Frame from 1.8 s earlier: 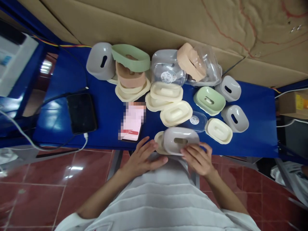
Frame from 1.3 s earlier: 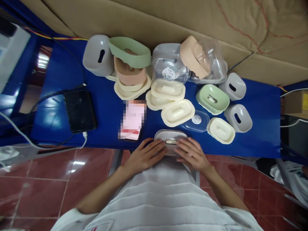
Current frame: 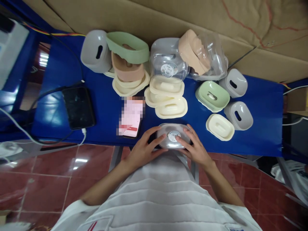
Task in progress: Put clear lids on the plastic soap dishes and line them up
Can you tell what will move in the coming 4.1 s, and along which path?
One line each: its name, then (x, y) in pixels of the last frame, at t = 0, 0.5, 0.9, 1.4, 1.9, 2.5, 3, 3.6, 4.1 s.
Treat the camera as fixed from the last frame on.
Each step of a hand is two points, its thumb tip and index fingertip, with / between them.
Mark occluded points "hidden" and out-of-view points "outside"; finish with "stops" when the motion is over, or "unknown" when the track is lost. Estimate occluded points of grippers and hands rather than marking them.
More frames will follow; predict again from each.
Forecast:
grey soap dish: (173, 139) (274, 121) (261, 123) stops
grey soap dish: (239, 116) (239, 116) (239, 116) (237, 115) (177, 132) (170, 132) (168, 135) (168, 135) (197, 134)
cream drip tray: (220, 126) (220, 126) (220, 126) (190, 133) hidden hidden hidden hidden hidden
clear plastic lid: (173, 136) (278, 120) (263, 121) stops
clear plastic lid: hidden hidden hidden hidden hidden hidden (168, 59) (169, 134) (200, 133)
left hand: (165, 148)/(167, 136) (171, 133)/(175, 121) (167, 130)/(172, 118) (176, 144)/(178, 142) (159, 141)/(171, 139) (160, 144)/(164, 140) (161, 146)/(164, 142) (159, 144)/(159, 128) (165, 136)/(169, 125)
right hand: (179, 147)/(174, 140) (251, 128)/(286, 126) (227, 135)/(232, 127) (229, 127)/(237, 120) (183, 146)/(178, 139) (184, 124)/(177, 115) (173, 85)/(167, 65) (176, 145)/(171, 136) (199, 145)/(203, 136)

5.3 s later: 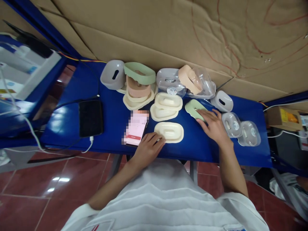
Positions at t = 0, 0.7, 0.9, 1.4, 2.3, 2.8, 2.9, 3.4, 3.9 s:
peach soap dish: (190, 80) (190, 80) (190, 80) (186, 75) (170, 135) (170, 137) (168, 137) (166, 138) (165, 140)
green soap dish: (196, 108) (207, 112) stops
cream drip tray: (169, 132) (165, 139) (165, 140) (165, 139) hidden hidden hidden hidden hidden
cream drip tray: hidden (182, 120) (189, 122) stops
left hand: (164, 143)/(165, 141) (158, 150)/(162, 149) (159, 152)/(162, 151) (159, 152)/(163, 150) (156, 149)/(165, 144) (159, 148)/(162, 146) (158, 148)/(161, 145) (156, 148)/(161, 144) (159, 151)/(161, 145)
right hand: (196, 120)/(194, 111) (193, 122)/(185, 113) (174, 120)/(166, 113) (183, 95)/(184, 74) (174, 149)/(163, 144) (173, 152)/(165, 147) (174, 150)/(168, 143) (176, 151)/(168, 146) (169, 122)/(164, 122)

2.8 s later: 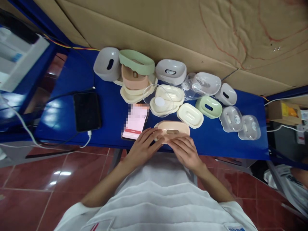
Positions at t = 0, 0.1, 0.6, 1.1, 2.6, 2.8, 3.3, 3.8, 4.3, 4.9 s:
peach soap dish: (172, 131) (170, 131) (167, 132) (165, 134) (258, 102) (249, 101) (252, 99) stops
cream drip tray: (190, 116) (190, 116) (190, 116) (190, 116) (190, 116) (190, 116) (183, 129) (177, 129) (175, 127) (195, 116)
cream drip tray: (170, 94) (170, 94) (170, 94) (170, 94) (170, 94) (170, 94) (170, 94) (170, 94) (171, 94) (166, 126)
clear plastic lid: (157, 98) (157, 98) (157, 98) (157, 101) (260, 101) (250, 100) stops
left hand: (160, 142)/(164, 140) (159, 142)/(163, 139) (157, 143)/(162, 139) (160, 146)/(163, 139) (175, 140)/(183, 132) (179, 136)/(188, 127) (173, 141)/(175, 137) (166, 141)/(169, 139) (167, 141)/(169, 140) (161, 137)/(163, 135)
right hand: (175, 146)/(167, 142) (175, 144)/(170, 138) (177, 146)/(170, 140) (170, 116)/(166, 116) (254, 105)/(268, 102) (240, 106)/(256, 101) (203, 117)/(201, 107) (202, 90)/(203, 75) (174, 107)/(172, 101) (196, 135)/(193, 128)

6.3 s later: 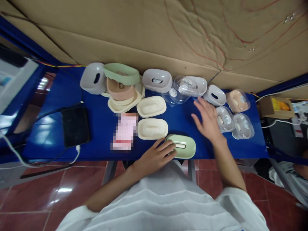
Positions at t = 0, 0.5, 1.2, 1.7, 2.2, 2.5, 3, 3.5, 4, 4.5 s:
grey soap dish: (215, 96) (215, 96) (215, 96) (215, 96) (215, 96) (215, 96) (215, 96) (213, 91) (165, 134) (163, 135)
green soap dish: (180, 146) (172, 143) (172, 143) (240, 111) (248, 113) (253, 115) stops
cream drip tray: (153, 128) (153, 128) (153, 128) (155, 122) (162, 127) (163, 133) (160, 135) (162, 136) hidden hidden
clear plastic lid: (186, 85) (190, 88) (173, 142) (243, 109) (251, 112) (255, 113) stops
clear plastic lid: (180, 94) (180, 94) (180, 94) (180, 94) (180, 94) (180, 94) (181, 110) (188, 113) stops
left hand: (170, 156)/(176, 154) (162, 155)/(168, 152) (164, 151)/(169, 140) (158, 143)/(160, 131) (157, 144)/(164, 138) (159, 144)/(164, 142) (153, 147)/(159, 144) (156, 146)/(161, 142) (155, 146)/(162, 138) (155, 146)/(159, 140)
right hand: (194, 117)/(193, 102) (190, 105)/(194, 87) (178, 155)/(176, 145) (228, 126)/(249, 114) unknown

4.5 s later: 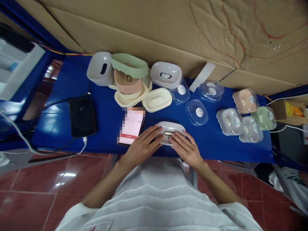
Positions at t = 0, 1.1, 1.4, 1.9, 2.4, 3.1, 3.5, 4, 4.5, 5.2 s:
grey soap dish: (170, 133) (170, 133) (171, 133) (177, 132) (260, 106) (256, 100) stops
grey soap dish: (202, 76) (202, 76) (202, 76) (202, 76) (202, 76) (207, 76) (201, 111) (187, 130) (166, 125) (165, 129)
cream drip tray: (157, 99) (157, 99) (157, 99) (157, 99) (157, 99) (157, 99) (162, 107) (162, 117) hidden hidden
clear plastic lid: (197, 112) (171, 131) (172, 132) (178, 130) (263, 104) (259, 98) stops
clear plastic lid: (180, 92) (180, 92) (180, 92) (180, 92) (180, 92) (180, 92) (180, 92) (180, 92) (180, 92) (186, 105)
left hand: (161, 143)/(165, 137) (163, 142)/(162, 121) (163, 143)/(162, 122) (164, 143)/(166, 125) (165, 142)/(172, 132) (164, 137)/(169, 126) (168, 126)/(169, 114) (163, 135)/(167, 127) (158, 139)/(166, 130) (157, 140)/(162, 134)
right hand: (174, 146)/(167, 140) (179, 146)/(174, 133) (176, 146)/(169, 138) (183, 142)/(182, 132) (251, 110)/(270, 104) (199, 82)/(203, 76) (214, 117)/(210, 117) (194, 142)/(189, 135) (173, 138)/(162, 133) (183, 116)/(188, 101)

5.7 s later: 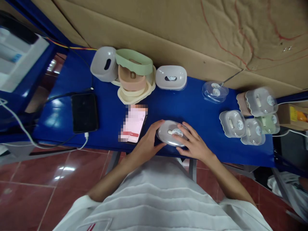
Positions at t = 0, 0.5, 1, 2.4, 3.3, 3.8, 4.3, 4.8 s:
grey soap dish: (171, 134) (189, 107) stops
grey soap dish: (171, 77) (171, 77) (171, 77) (173, 135) (173, 137) (180, 133) (179, 136) (178, 136)
clear plastic lid: (173, 132) (190, 105) stops
clear plastic lid: (215, 91) (215, 91) (215, 91) (215, 91) (214, 93) (210, 106) (179, 134) (178, 134)
clear plastic lid: (215, 95) (215, 95) (215, 95) (215, 95) (213, 96) (208, 111) (209, 105) (209, 105)
left hand: (165, 142)/(165, 121) (137, 118)/(136, 105) (130, 107)/(130, 98) (159, 144)/(168, 140) (165, 147)/(168, 141) (174, 144)/(175, 128) (172, 147)/(175, 125) (169, 145)/(173, 126)
right hand: (177, 147)/(171, 136) (204, 109)/(207, 93) (195, 96)/(190, 83) (174, 153)/(168, 145) (208, 100)/(212, 86) (203, 122)/(210, 109) (181, 147)/(177, 140) (184, 149)/(176, 143)

